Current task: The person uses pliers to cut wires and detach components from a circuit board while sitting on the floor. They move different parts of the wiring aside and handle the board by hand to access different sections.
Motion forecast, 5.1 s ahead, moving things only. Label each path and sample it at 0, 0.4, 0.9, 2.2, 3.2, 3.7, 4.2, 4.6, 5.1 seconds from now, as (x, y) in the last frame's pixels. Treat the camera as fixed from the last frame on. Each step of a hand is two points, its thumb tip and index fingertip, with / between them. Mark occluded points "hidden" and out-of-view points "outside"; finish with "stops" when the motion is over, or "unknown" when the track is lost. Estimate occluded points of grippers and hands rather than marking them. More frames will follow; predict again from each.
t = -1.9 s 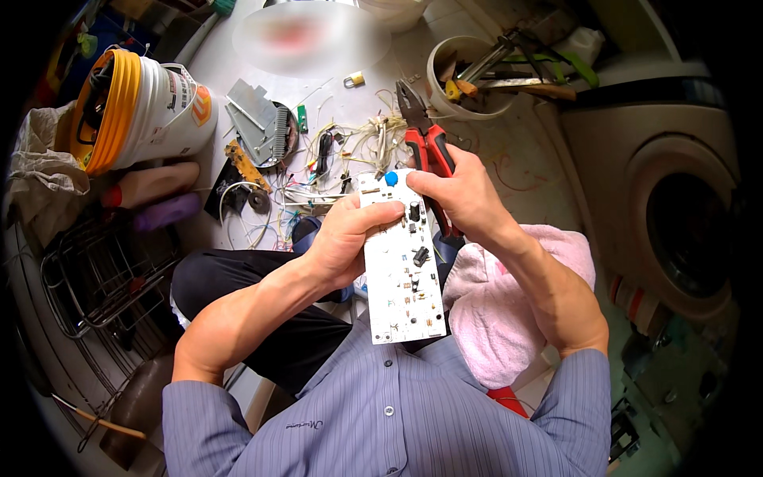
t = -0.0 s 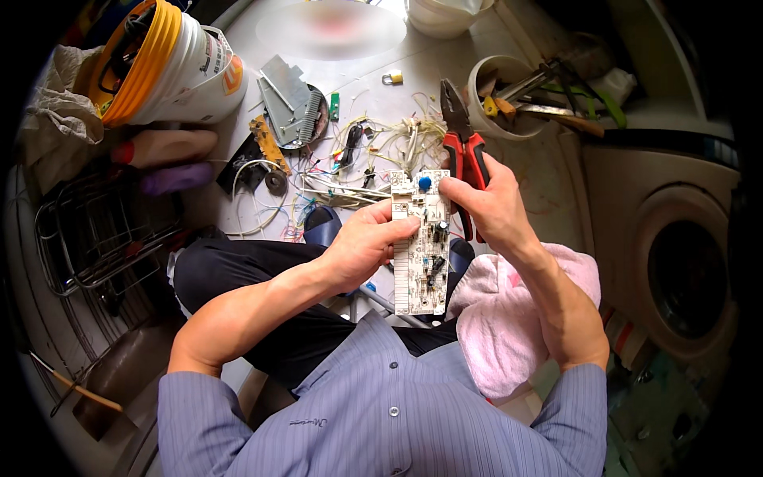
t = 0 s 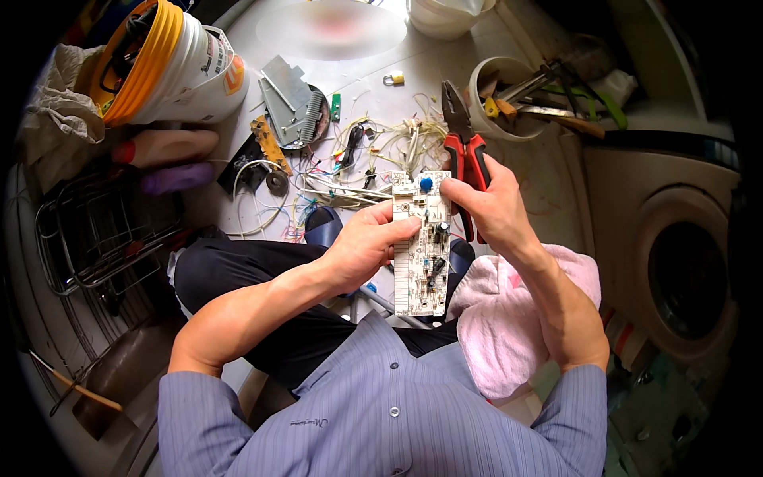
white circuit board: (421, 244) (421, 250) (420, 255) (411, 222) (405, 251) (396, 238) (365, 221) (370, 185) (378, 183)
red and black pliers: (463, 144) (455, 145) (448, 144) (464, 158) (448, 156) (451, 157) (431, 200) (424, 210) (428, 218)
left hand: (416, 217)/(432, 211) (410, 219)/(428, 222) (407, 225)/(425, 219) (394, 208)/(402, 195) (392, 202)/(408, 198) (405, 205)/(426, 187) (383, 184)/(390, 162) (386, 193)/(400, 169) (374, 196)/(390, 158)
right hand: (446, 183)/(450, 176) (440, 187)/(443, 176) (435, 187)/(439, 177) (441, 194)/(445, 161) (434, 187)/(435, 186) (438, 184)/(438, 184) (438, 223)/(428, 220) (434, 231)/(422, 231) (436, 239)/(432, 242)

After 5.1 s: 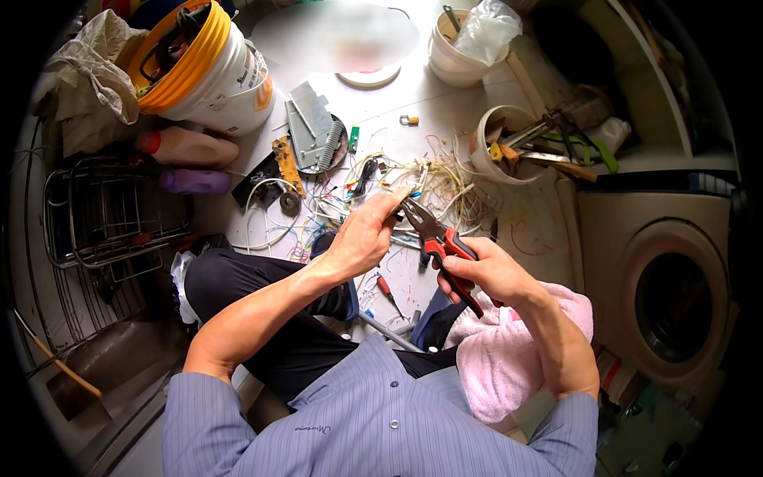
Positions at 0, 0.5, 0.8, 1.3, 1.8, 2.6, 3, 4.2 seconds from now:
white circuit board: (393, 211) (402, 212) (384, 247) (394, 246) (386, 246) (381, 245) (385, 238) (398, 213)
red and black pliers: (439, 243) (435, 242) (437, 235) (451, 242) (457, 237) (452, 230) (444, 232) (432, 230)
left hand: (389, 222)/(406, 189) (386, 218)/(408, 192) (405, 224)/(417, 206) (416, 224)/(426, 200) (415, 222)/(427, 197) (405, 224)/(414, 199) (404, 230)/(411, 209) (402, 220)/(400, 195)
right hand: (444, 262)/(439, 266) (445, 263)/(449, 256) (446, 257)/(453, 248) (453, 264)/(442, 265) (473, 255)/(449, 260) (461, 249)/(462, 235) (455, 252)/(454, 235) (442, 251)/(444, 239)

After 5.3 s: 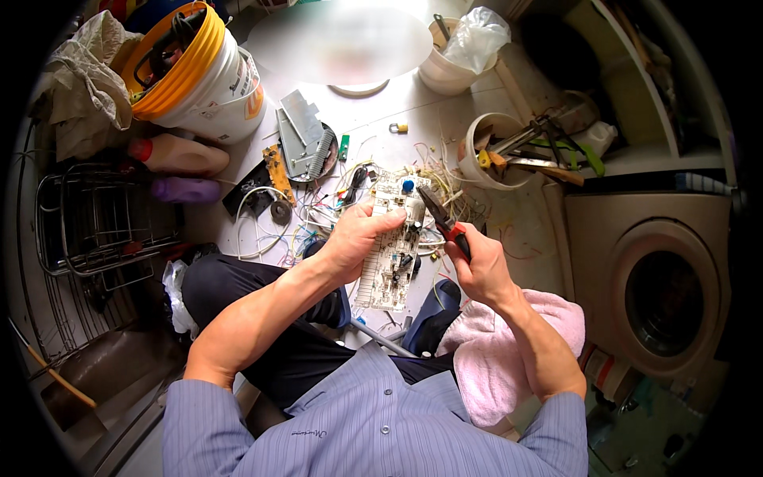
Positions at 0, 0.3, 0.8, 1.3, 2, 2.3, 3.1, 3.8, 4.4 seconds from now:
white circuit board: (392, 244) (394, 250) (386, 232) (376, 277) stops
red and black pliers: (449, 228) (449, 229) (450, 225) (449, 245) (499, 262) (487, 255) (479, 253) (471, 260) (467, 254)
tiny electronic component: hidden hidden hidden hidden (453, 227) (449, 218) (446, 231) (442, 225) (441, 218)
left hand: (404, 213)/(415, 212) (403, 214)/(413, 209) (396, 211)/(399, 209) (388, 238)/(389, 232) (444, 224)/(454, 226) (439, 215)/(450, 221) (440, 228)/(447, 238) (442, 233)/(445, 238) (429, 228)/(445, 225)
right hand: (451, 248)/(452, 234) (451, 250)/(453, 235) (454, 243)/(454, 227) (455, 264)/(455, 246) (498, 287)/(485, 276) (490, 276)/(491, 254) (488, 270)/(490, 243) (471, 282)/(472, 268) (464, 272)/(461, 261)

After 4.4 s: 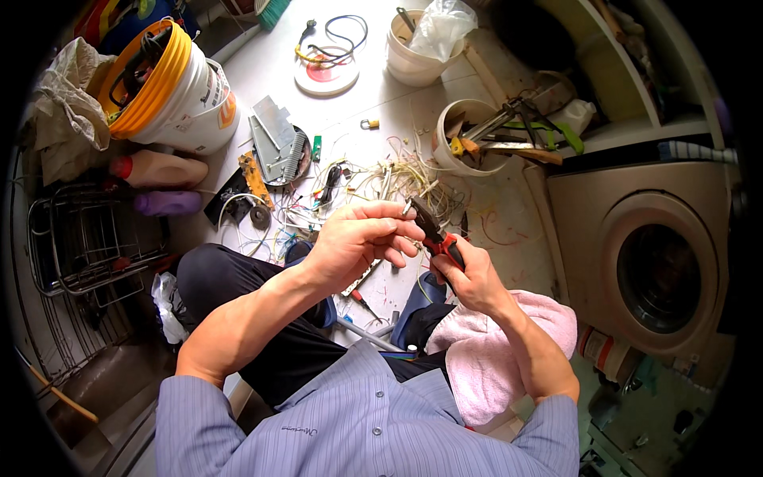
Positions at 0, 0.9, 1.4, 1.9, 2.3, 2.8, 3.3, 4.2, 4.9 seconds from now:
red and black pliers: (440, 242) (416, 226) (434, 225) (424, 223) (424, 225) (423, 227) (421, 227) (416, 229) (415, 231)
left hand: (393, 218)/(410, 215) (198, 178)/(206, 179) (269, 242)/(274, 244) (269, 232)/(273, 233) (268, 232)/(273, 230) (269, 232)/(270, 230) (270, 229)/(272, 229) (262, 233)/(263, 229) (271, 232)/(266, 228)
right hand: (438, 261)/(435, 251) (423, 242)/(417, 232) (432, 238)/(428, 230) (424, 238)/(423, 232) (424, 242)/(424, 238) (421, 243)/(423, 238) (420, 244)/(420, 236) (420, 247)/(420, 240) (423, 251)/(418, 238)

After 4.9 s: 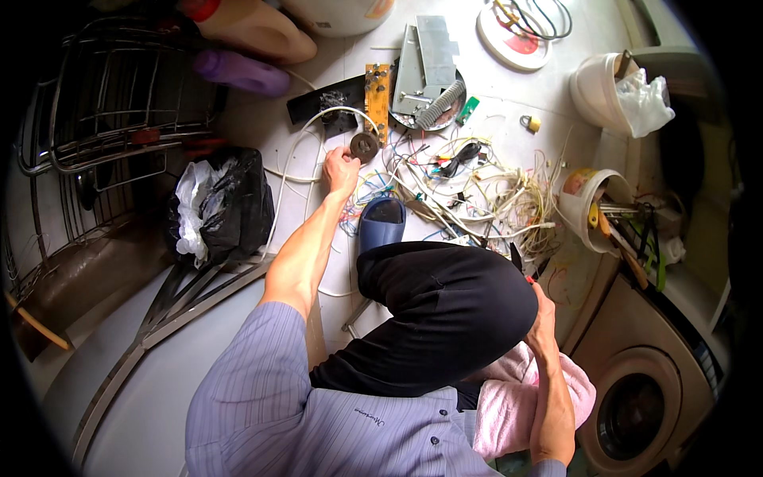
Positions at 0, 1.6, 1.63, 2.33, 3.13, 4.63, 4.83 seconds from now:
white circuit board: hidden (497, 291) (497, 291) (451, 257) (522, 315) (559, 324) (556, 323)
red and black pliers: (523, 272) (573, 282) (576, 280) (596, 297) (621, 319) (567, 327) (559, 331)
left hand: (355, 160)/(349, 152) (459, 97)/(449, 89) (464, 111)/(455, 101) (434, 247)/(429, 231) (510, 273)/(515, 259) (559, 302)/(560, 281) (556, 299)/(555, 278)
right hand: (520, 295)/(522, 280) (566, 300)/(557, 290) (568, 300)/(558, 289) (587, 315)/(578, 309) (608, 335)/(593, 319) (561, 364)/(545, 345) (553, 367)/(539, 352)

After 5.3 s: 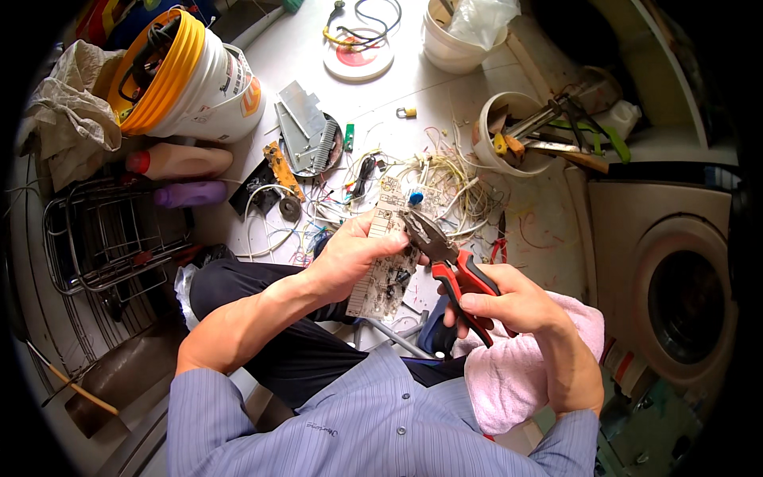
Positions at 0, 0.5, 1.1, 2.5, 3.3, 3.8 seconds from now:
white circuit board: (389, 254) (397, 256) (405, 255) (391, 259) (402, 239) (391, 258)
red and black pliers: (452, 264) (464, 267) (464, 273) (451, 273) (436, 273) (437, 250)
left hand: (408, 236)/(423, 230) (403, 234)/(418, 231) (399, 235)/(420, 232) (402, 246)/(417, 234) (390, 246)/(399, 229) (393, 233)/(399, 224)
right hand: (462, 301)/(452, 300) (473, 302)/(461, 293) (473, 306)/(467, 304) (457, 303)/(455, 303) (440, 301)/(438, 303) (463, 277)/(458, 259)

